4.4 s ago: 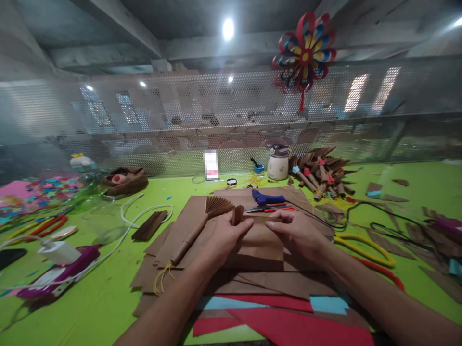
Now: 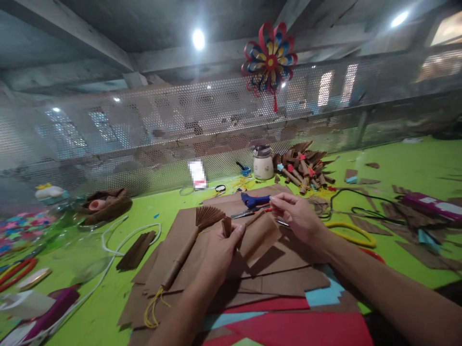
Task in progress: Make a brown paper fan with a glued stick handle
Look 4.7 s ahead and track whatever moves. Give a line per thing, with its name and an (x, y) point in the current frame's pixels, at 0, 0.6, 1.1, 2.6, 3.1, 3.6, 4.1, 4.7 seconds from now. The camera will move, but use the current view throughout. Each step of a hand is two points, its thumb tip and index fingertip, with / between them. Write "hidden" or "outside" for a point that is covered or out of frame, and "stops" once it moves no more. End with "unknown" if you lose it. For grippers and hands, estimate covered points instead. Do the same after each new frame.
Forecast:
small brown paper sheet: (258, 236) (263, 242) (266, 247) (266, 244) (267, 241) (265, 239) (265, 247) (266, 250)
pleated brown paper strip: (227, 227) (229, 228) (234, 230) (231, 229) (227, 229) (229, 230) (237, 237) (237, 236)
left hand: (247, 227)/(243, 239) (248, 227)/(244, 242) (257, 239)/(248, 232) (245, 229)/(246, 239) (251, 230)/(247, 239) (251, 233)/(248, 247) (251, 235)/(241, 250) (254, 238)/(247, 250)
right hand: (271, 202)/(270, 208) (264, 216)/(267, 223) (260, 220)/(269, 228) (264, 216)/(270, 224) (266, 215)/(271, 221) (267, 213)/(268, 218) (265, 219)/(269, 226) (263, 225)/(265, 231)

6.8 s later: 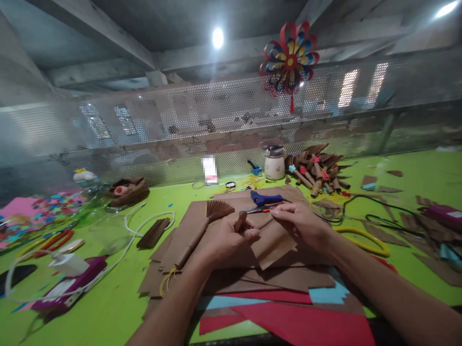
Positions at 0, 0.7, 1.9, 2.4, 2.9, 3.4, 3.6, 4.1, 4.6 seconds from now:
small brown paper sheet: (272, 243) (267, 257) (259, 250) (262, 233) (268, 260) stops
pleated brown paper strip: (240, 221) (246, 228) (237, 223) (244, 223) (244, 224) (248, 230) (249, 232) (251, 235) (252, 234)
left hand: (258, 232)/(254, 235) (261, 239)/(253, 245) (252, 230)/(241, 237) (260, 232)/(258, 238) (258, 233)/(251, 239) (253, 240)/(255, 244) (250, 241)/(253, 245) (250, 244)/(248, 247) (248, 243)/(248, 244)
right hand: (272, 213)/(272, 220) (266, 239)/(267, 247) (264, 229)/(266, 234) (268, 236)/(260, 240) (263, 240)/(265, 246) (267, 238)/(270, 248) (270, 241)/(271, 249) stops

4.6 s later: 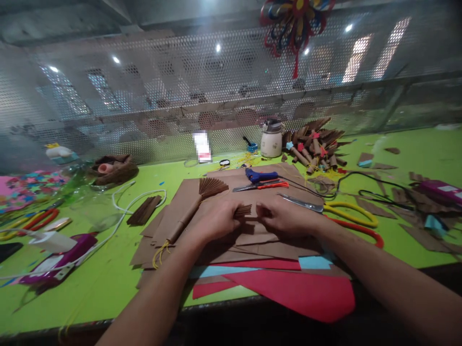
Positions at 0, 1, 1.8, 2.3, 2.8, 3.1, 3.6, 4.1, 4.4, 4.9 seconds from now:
small brown paper sheet: (256, 232) (256, 205) (258, 207) (257, 208) (261, 210) (263, 212) (264, 215) (266, 214) (265, 214) (260, 215)
pleated brown paper strip: (243, 210) (247, 218) (249, 221) (247, 221) (240, 210) (244, 212) (246, 215) (249, 219) (248, 217) (243, 211)
left hand: (239, 219)/(239, 220) (244, 205)/(248, 208) (249, 208)/(253, 207) (250, 210)/(253, 208) (244, 205)/(253, 205) (251, 211)/(256, 207) (249, 211)/(255, 209) (249, 213)/(255, 213) (249, 211)/(254, 212) (255, 217)/(252, 213)
right hand: (264, 218)/(263, 222) (260, 207)/(252, 198) (261, 205)/(254, 193) (262, 205)/(259, 198) (263, 201)/(258, 202) (261, 202)/(258, 205) (261, 203)/(258, 206) (262, 203)/(264, 208) (262, 203)/(263, 206) (269, 198)/(272, 201)

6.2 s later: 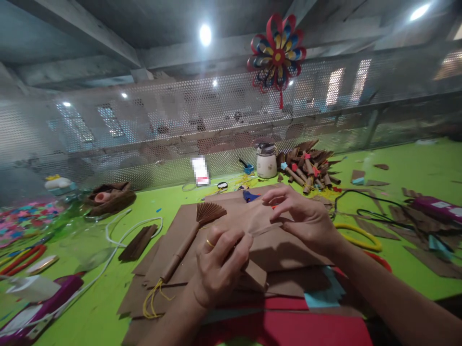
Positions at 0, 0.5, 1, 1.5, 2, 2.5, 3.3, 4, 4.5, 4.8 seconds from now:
small brown paper sheet: (265, 239) (260, 234) (263, 252) (264, 252) (262, 252) (259, 248) (258, 260) (256, 258) (253, 260) (250, 258)
pleated brown paper strip: (255, 274) (249, 256) (233, 232) (236, 232) (239, 232) (232, 225) (242, 239) (245, 247) (242, 245) (236, 230)
left hand: (246, 251)/(255, 239) (244, 240)/(253, 232) (249, 231)/(243, 243) (250, 230)/(244, 243) (251, 232)/(247, 242) (248, 232)/(245, 237) (246, 247)/(241, 251) (235, 250)/(236, 251) (231, 248)/(231, 250) (238, 239)/(237, 247)
right hand: (276, 221)/(273, 221) (269, 228)/(262, 227) (264, 229)/(260, 221) (264, 226)/(268, 232) (260, 227)/(263, 231) (269, 207)/(270, 215) (263, 243)/(261, 249) (264, 244)/(265, 249) (264, 248)/(264, 249) (263, 243)/(261, 246)

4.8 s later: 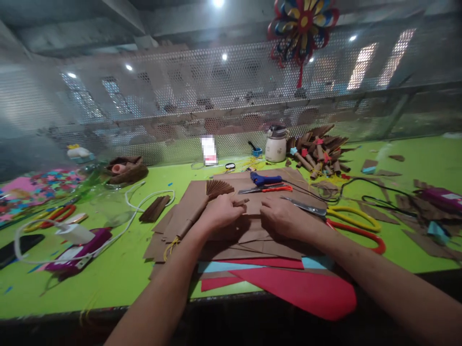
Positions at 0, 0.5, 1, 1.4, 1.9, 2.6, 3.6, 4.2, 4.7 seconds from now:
small brown paper sheet: (253, 227) (257, 233) (257, 235) (266, 234) (267, 234) (265, 217) (272, 216) (256, 212) (266, 229)
pleated brown paper strip: (242, 203) (244, 208) (247, 210) (251, 214) (252, 214) (245, 208) (243, 202) (246, 206) (248, 208)
left hand: (244, 210)/(242, 217) (255, 219)/(250, 225) (256, 218)/(252, 228) (254, 220)/(252, 226) (251, 221)/(251, 227) (257, 213)/(249, 222) (258, 210)/(249, 224) (261, 217)/(262, 215) (255, 213)/(250, 219)
right hand: (266, 216)/(264, 218) (265, 214)/(264, 217) (263, 218)/(256, 216) (263, 213)/(274, 221) (263, 215)/(272, 225) (278, 192)/(281, 200) (280, 187)/(269, 186) (272, 209)/(273, 210) (261, 215)/(263, 222)

